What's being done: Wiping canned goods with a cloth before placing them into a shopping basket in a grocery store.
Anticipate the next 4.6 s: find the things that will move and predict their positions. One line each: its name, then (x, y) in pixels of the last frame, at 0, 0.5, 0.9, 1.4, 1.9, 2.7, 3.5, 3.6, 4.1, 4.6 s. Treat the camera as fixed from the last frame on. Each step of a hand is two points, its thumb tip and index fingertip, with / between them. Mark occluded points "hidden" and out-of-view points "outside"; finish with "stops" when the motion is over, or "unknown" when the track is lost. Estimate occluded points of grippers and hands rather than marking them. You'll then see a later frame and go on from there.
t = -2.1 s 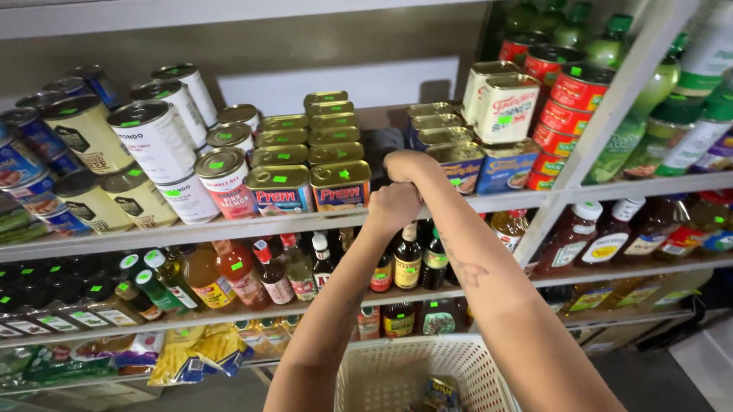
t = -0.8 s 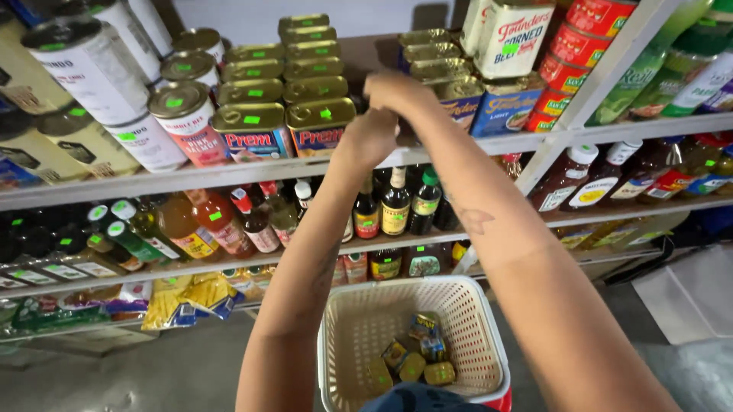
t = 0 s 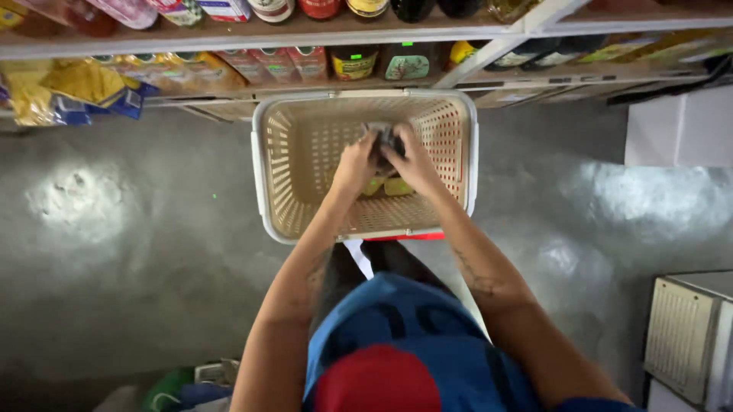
gray cloth: (387, 147) (366, 169) (389, 157) (368, 152) (469, 68) (325, 50) (286, 89) (277, 98) (486, 37) (348, 53)
blue Spam can with gold lid: (343, 180) (345, 180) (352, 174) (360, 166) (332, 110) (282, 35) (300, 52) (303, 54) (315, 65) (315, 42)
left hand: (376, 156)/(380, 135) (335, 159)/(329, 164) (339, 147)/(331, 160) (359, 186)/(355, 166) (343, 143)/(298, 57) (286, 43)/(290, 22) (296, 63)/(309, 45) (297, 79)/(305, 58) (293, 31)/(274, 38) (315, 44)/(298, 25)
right hand: (381, 148)/(391, 133) (376, 165)/(375, 153) (350, 172)/(363, 153) (367, 190)/(353, 149) (507, 45)/outside (325, 34)/outside (267, 97)/(255, 36) (305, 64)/(299, 5) (453, 25)/(481, 0) (346, 37)/outside

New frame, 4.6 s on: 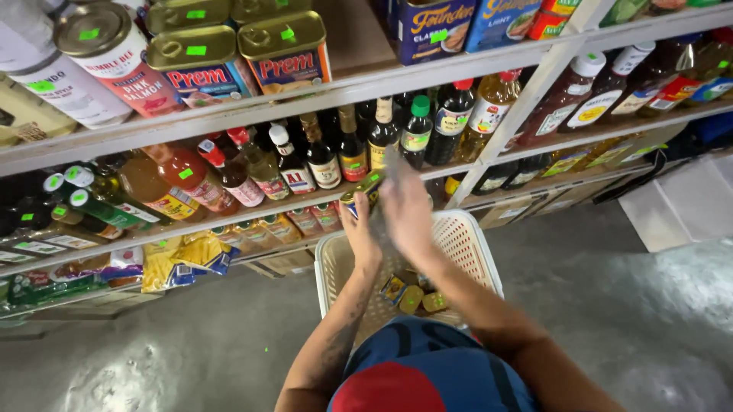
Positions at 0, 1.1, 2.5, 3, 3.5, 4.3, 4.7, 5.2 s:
gray cloth: (389, 195) (381, 214) (378, 213) (411, 184) (396, 206) (378, 216) (419, 168) (403, 226)
blue Spam can with gold lid: (363, 196) (362, 195) (358, 187) (359, 202) (371, 209) (361, 193) (365, 196) (378, 202)
left hand: (361, 198)/(346, 192) (342, 194)/(359, 172) (366, 191)/(350, 178) (313, 192)/(359, 189) (338, 199)/(367, 194) (326, 198)/(348, 192) (319, 189)/(347, 183) (323, 185)/(340, 181)
right hand: (387, 186)/(381, 163) (370, 212)/(384, 176) (375, 195)/(391, 167) (405, 162)/(422, 160) (390, 172)/(382, 172) (383, 175)/(376, 156) (415, 164)/(440, 154) (413, 167)/(396, 179)

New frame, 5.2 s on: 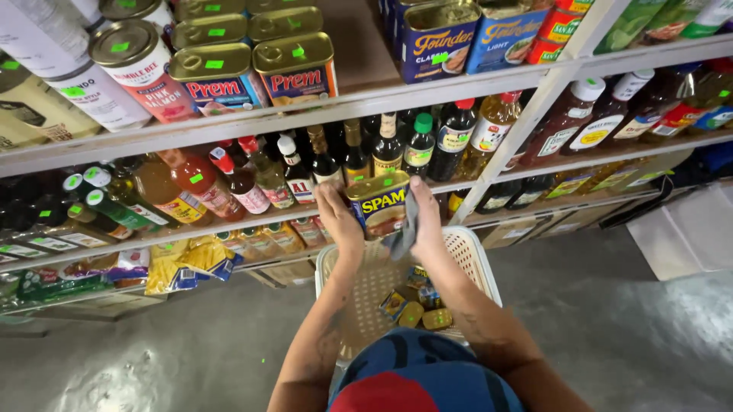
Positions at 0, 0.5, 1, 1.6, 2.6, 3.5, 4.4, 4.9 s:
gray cloth: (404, 229) (411, 188) (380, 200) (380, 205) (384, 209) (381, 216) (362, 257) (360, 216)
blue Spam can with gold lid: (380, 205) (370, 196) (351, 210) (363, 223) (360, 190) (368, 189) (353, 192) (361, 188)
left hand: (327, 188)/(344, 184) (377, 198)/(342, 186) (305, 197)/(336, 177) (347, 202)/(345, 160) (359, 183)/(352, 182) (342, 190)/(370, 207) (306, 201)/(318, 196) (336, 203)/(339, 189)
right hand: (415, 172)/(398, 183) (400, 188)/(429, 178) (397, 191)/(382, 182) (374, 185)/(355, 171) (399, 178)/(395, 162) (370, 216)/(376, 173) (360, 229)/(391, 179) (351, 226)/(341, 204)

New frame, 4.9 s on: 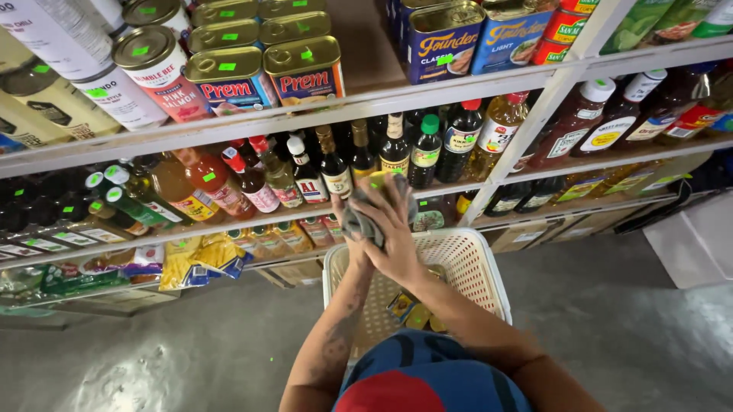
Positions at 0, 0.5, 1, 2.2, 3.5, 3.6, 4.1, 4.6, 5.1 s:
gray cloth: (371, 214) (376, 212) (416, 191) (376, 191) (378, 187) (381, 193) (390, 205) (450, 126) outside
blue Spam can with gold lid: (372, 189) (376, 186) (377, 182) (365, 213) (362, 191) (361, 191) (364, 178) (397, 107) outside
left hand: (347, 203)/(351, 190) (335, 190)/(366, 183) (363, 182)/(349, 166) (329, 198)/(363, 184) (395, 205)/(372, 176) (393, 201)/(372, 179) (364, 170)/(346, 168) (418, 147)/(369, 71) outside
right hand: (361, 224)/(353, 203) (357, 210)/(365, 180) (405, 185)/(413, 179) (378, 178)/(376, 163) (389, 196)/(392, 161) (360, 193)/(367, 163) (393, 198)/(382, 192) (424, 136)/(420, 59) outside

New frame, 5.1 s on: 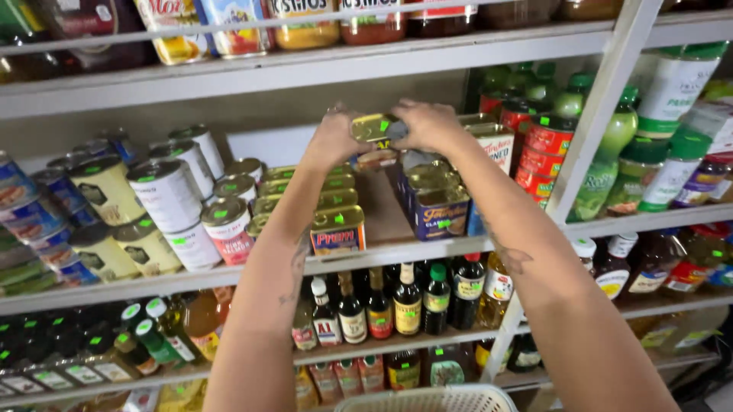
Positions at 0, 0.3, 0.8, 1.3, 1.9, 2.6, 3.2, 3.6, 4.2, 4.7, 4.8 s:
gray cloth: (397, 129) (397, 126) (397, 135) (390, 148) (405, 158) outside outside outside outside (424, 348) (456, 326)
blue Spam can with gold lid: (373, 140) (373, 134) (376, 141) (382, 169) (383, 173) hidden hidden hidden hidden hidden hidden
blue Spam can with gold lid: outside outside outside outside outside outside outside outside outside (419, 396) (411, 373)
left hand: (375, 151)/(368, 122) (378, 148)/(362, 129) (373, 152)/(368, 133) (373, 167)/(366, 158) (375, 166)/(370, 162) outside outside outside outside outside/(409, 381) (428, 402)/(402, 380)
right hand: (395, 143)/(389, 112) (390, 140)/(389, 115) (389, 150)/(392, 129) (397, 172)/(399, 151) (400, 165)/(406, 154) outside/(416, 400) outside outside outside/(420, 390) (410, 336)/(417, 323) (439, 315)/(445, 304)

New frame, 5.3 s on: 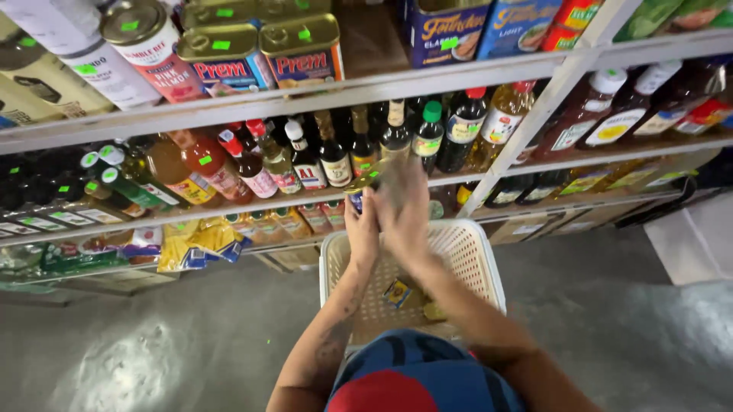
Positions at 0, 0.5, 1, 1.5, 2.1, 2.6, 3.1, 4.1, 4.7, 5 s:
gray cloth: (395, 185) (406, 171) (379, 188) (395, 172) (426, 169) (414, 162) (389, 193) (396, 162) (374, 184) (393, 166)
blue Spam can with gold lid: (365, 190) (366, 169) (355, 191) (362, 189) (383, 176) (367, 172) (367, 162) (360, 179) (364, 190) (366, 195)
left hand: (366, 191)/(362, 182) (385, 169)/(354, 160) (338, 175)/(363, 172) (324, 178)/(367, 170) (397, 200)/(371, 166) (378, 177)/(358, 164) (354, 161)/(381, 164) (376, 177)/(369, 177) (348, 172)/(362, 174) (336, 178)/(357, 170)
right hand: (381, 176)/(394, 156) (402, 163)/(410, 147) (377, 194)/(370, 156) (374, 163)/(390, 142) (418, 166)/(413, 148) (401, 149)/(410, 128) (382, 193)/(381, 171) (373, 164)/(386, 142) (353, 196)/(356, 160) (373, 167)/(381, 148)

